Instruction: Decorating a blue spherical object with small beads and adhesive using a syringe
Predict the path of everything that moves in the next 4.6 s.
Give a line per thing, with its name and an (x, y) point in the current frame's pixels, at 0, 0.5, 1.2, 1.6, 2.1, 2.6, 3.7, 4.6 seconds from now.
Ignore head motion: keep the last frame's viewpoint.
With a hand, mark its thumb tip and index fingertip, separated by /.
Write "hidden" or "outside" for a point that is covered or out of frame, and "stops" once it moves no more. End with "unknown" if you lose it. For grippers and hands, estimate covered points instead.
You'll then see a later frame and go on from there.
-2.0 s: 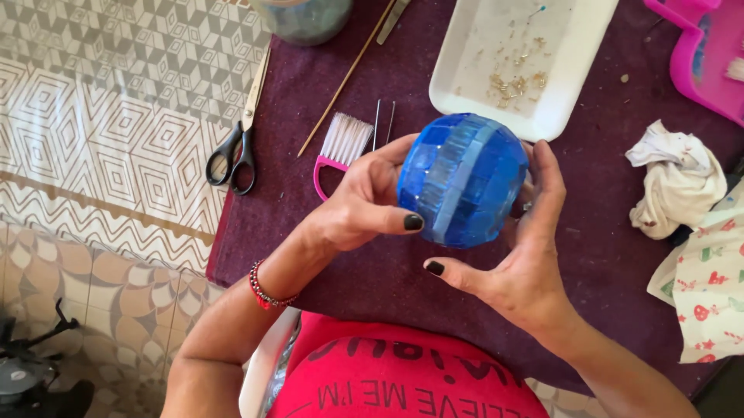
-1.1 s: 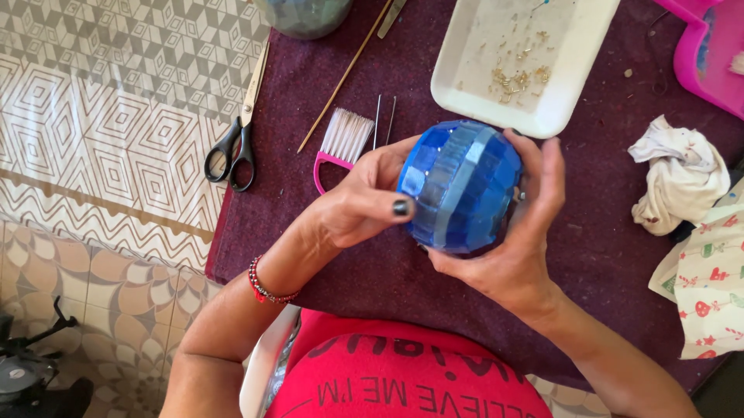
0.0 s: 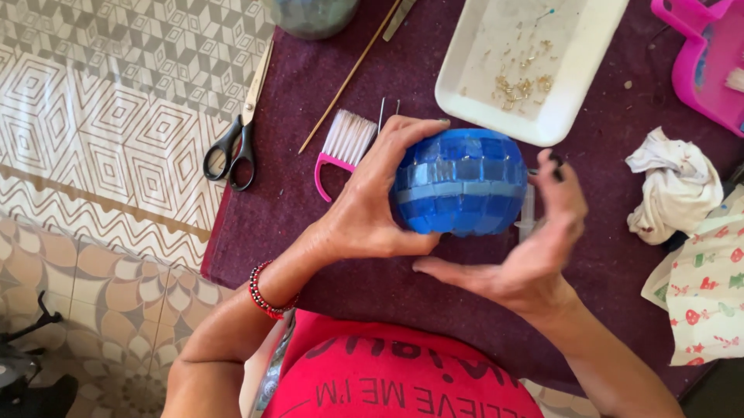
blue mosaic sphere: (459, 182) (472, 199) (478, 197) (474, 203) (471, 196) stops
clear plastic syringe: (527, 212) (527, 212) (527, 212) (597, 209) (588, 178) (598, 152) (579, 158) (587, 171)
left hand: (436, 230)/(444, 128) (438, 242)/(465, 140) (441, 235)/(475, 145) (445, 243)/(468, 153) (444, 240)/(464, 143) (443, 239)/(465, 144) stops
right hand: (427, 250)/(556, 183) (457, 246)/(568, 153) (539, 213)/(553, 196) (587, 229)/(589, 186) (670, 174)/(736, 152) (674, 102)/(683, 139) (640, 142)/(660, 164) (650, 181)/(659, 201)

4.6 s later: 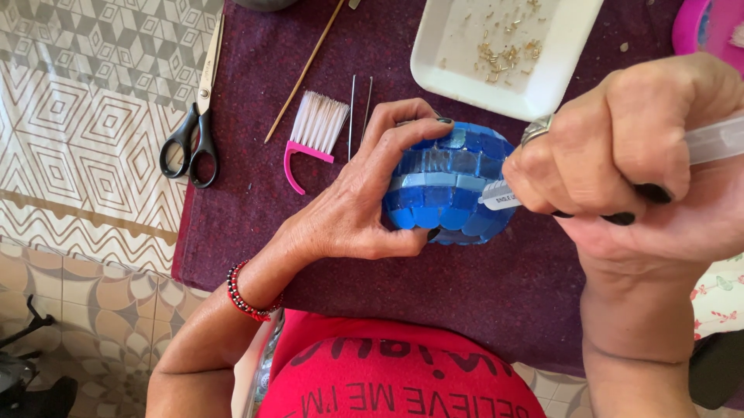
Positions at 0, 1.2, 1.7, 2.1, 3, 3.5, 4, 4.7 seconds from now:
clear plastic syringe: (587, 171) (689, 175) (526, 189) (512, 185) stops
left hand: (422, 232)/(445, 129) (421, 232)/(446, 128) (420, 234)/(446, 126) (418, 232)/(446, 127) (414, 231)/(443, 128) (414, 222)/(439, 113) (416, 216)/(438, 122) (417, 215)/(437, 123)
right hand: (665, 165)/(672, 187) outside (538, 158)/(550, 141) (581, 71)/(578, 65) (545, 17)/(543, 2) (548, 6)/(551, 3) (505, 163)/(497, 158) (502, 190)/(484, 187)

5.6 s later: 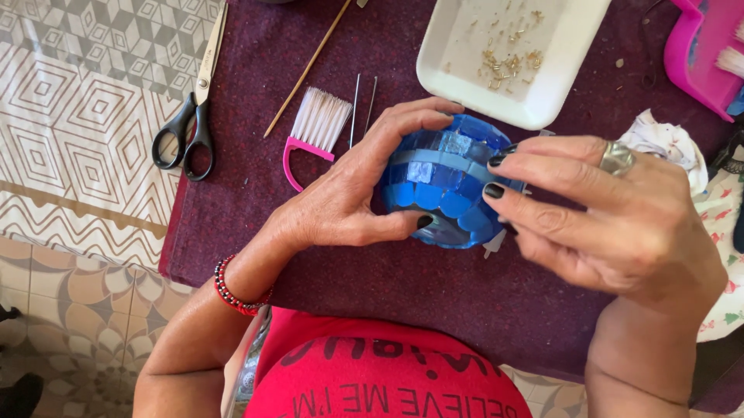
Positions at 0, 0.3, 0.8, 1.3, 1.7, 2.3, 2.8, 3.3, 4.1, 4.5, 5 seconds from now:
blue mosaic sphere: (448, 181) (448, 181) (451, 182) (452, 183) (451, 181) (454, 186) (448, 185) (444, 175) (467, 182) (466, 168) (463, 168)
left hand: (427, 217)/(448, 124) (426, 217)/(446, 122) (426, 218)/(449, 124) (430, 220)/(452, 127) (430, 215)/(453, 127) (426, 218)/(454, 134) (403, 224)/(433, 111) (408, 216)/(425, 110) (454, 231)/(420, 109) (443, 218)/(417, 108) (441, 216)/(418, 108)
right hand: (514, 219)/(498, 202) (515, 215)/(493, 197) (518, 218)/(499, 206) (507, 228)/(495, 204) (505, 217)/(494, 201) (546, 226)/(528, 219) (555, 228)/(555, 227) (501, 227)/(546, 221) (462, 234)/(528, 115) (477, 232)/(540, 112) (472, 230)/(521, 101)

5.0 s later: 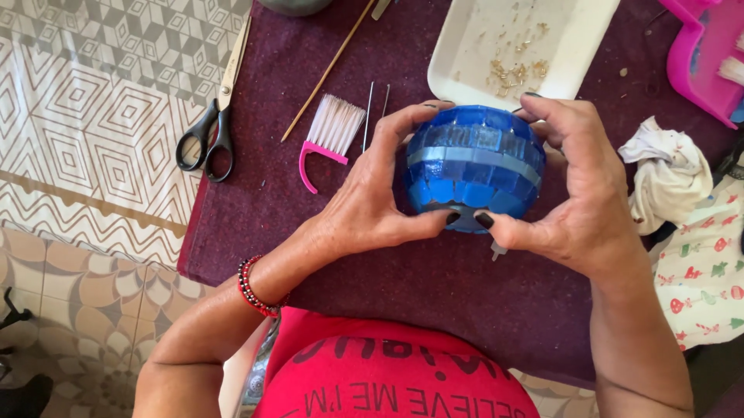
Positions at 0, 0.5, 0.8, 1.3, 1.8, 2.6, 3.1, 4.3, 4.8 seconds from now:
left hand: (452, 215)/(432, 112) (460, 225)/(417, 132) (462, 221)/(422, 147) (444, 207)/(426, 109) (440, 208)/(443, 111) (448, 218)/(441, 108) (445, 222)/(448, 122) (456, 217)/(438, 122) (456, 212)/(434, 119)
right hand: (483, 227)/(529, 105) (479, 243)/(511, 118) (483, 237)/(509, 124) (488, 228)/(524, 121) (477, 247)/(531, 127) (480, 241)/(529, 127) (491, 239)/(529, 123) (486, 259)/(508, 162) (489, 261)/(496, 183)

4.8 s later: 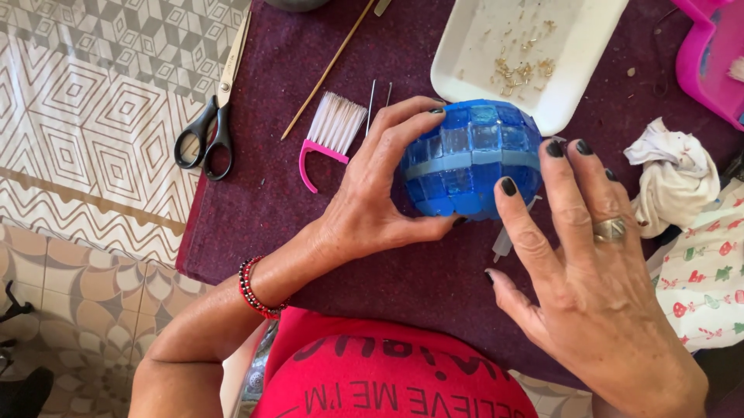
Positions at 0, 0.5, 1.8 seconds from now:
blue mosaic sphere: (471, 160) (462, 171) (483, 173)
right hand: (492, 264)/(500, 185) (506, 241)/(516, 208) (498, 230)/(536, 119)

